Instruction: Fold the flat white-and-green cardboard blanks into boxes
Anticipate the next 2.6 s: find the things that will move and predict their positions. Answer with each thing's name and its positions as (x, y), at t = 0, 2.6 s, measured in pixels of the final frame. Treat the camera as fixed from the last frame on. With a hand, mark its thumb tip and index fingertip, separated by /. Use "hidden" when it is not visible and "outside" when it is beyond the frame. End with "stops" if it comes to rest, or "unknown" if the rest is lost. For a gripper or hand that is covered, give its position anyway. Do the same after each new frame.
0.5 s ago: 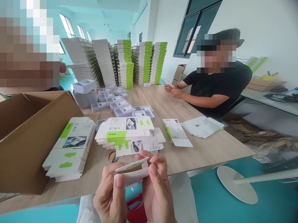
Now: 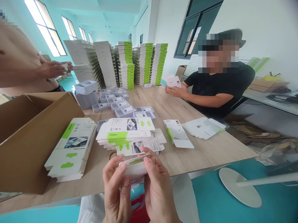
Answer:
white-and-green cardboard box: (133, 168) (125, 169)
left hand: (122, 175)/(123, 163) (115, 164)/(118, 161)
right hand: (145, 154)/(141, 149) (140, 157)/(131, 153)

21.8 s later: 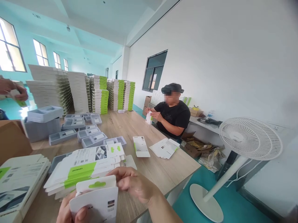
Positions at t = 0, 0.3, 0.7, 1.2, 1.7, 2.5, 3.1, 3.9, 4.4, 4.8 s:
white-and-green cardboard box: (96, 203) (96, 209) (102, 203) (106, 199) (101, 200) (102, 192) (99, 193) (107, 186) (106, 184) (104, 190)
right hand: (117, 188)/(104, 180) (112, 190)/(101, 181) (118, 182)/(104, 177) (106, 185)/(100, 173) (111, 177)/(103, 164) (111, 163)/(115, 178) (108, 164)/(104, 168) (115, 164)/(113, 167) (118, 162)/(115, 166) (118, 170)/(108, 170)

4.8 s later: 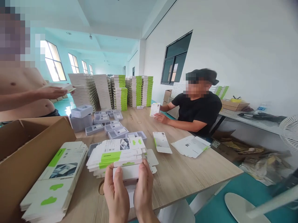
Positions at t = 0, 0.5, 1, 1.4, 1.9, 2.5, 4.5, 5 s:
white-and-green cardboard box: (129, 176) (130, 180) (132, 186) (133, 180) (123, 192) (126, 173) (161, 143) (161, 143)
white-and-green cardboard box blank: (117, 150) (117, 150) (117, 150) (117, 150) (117, 150) (117, 150) (129, 204) (131, 193)
left hand: (117, 164)/(119, 168) (115, 170)/(119, 171) (119, 172)/(124, 181) (128, 183)/(125, 168) (116, 158)/(115, 159) (131, 177)/(128, 177) unknown
right hand: (141, 161)/(131, 160) (142, 167)/(133, 169) (143, 175)/(137, 179) (145, 172)/(139, 171) unknown

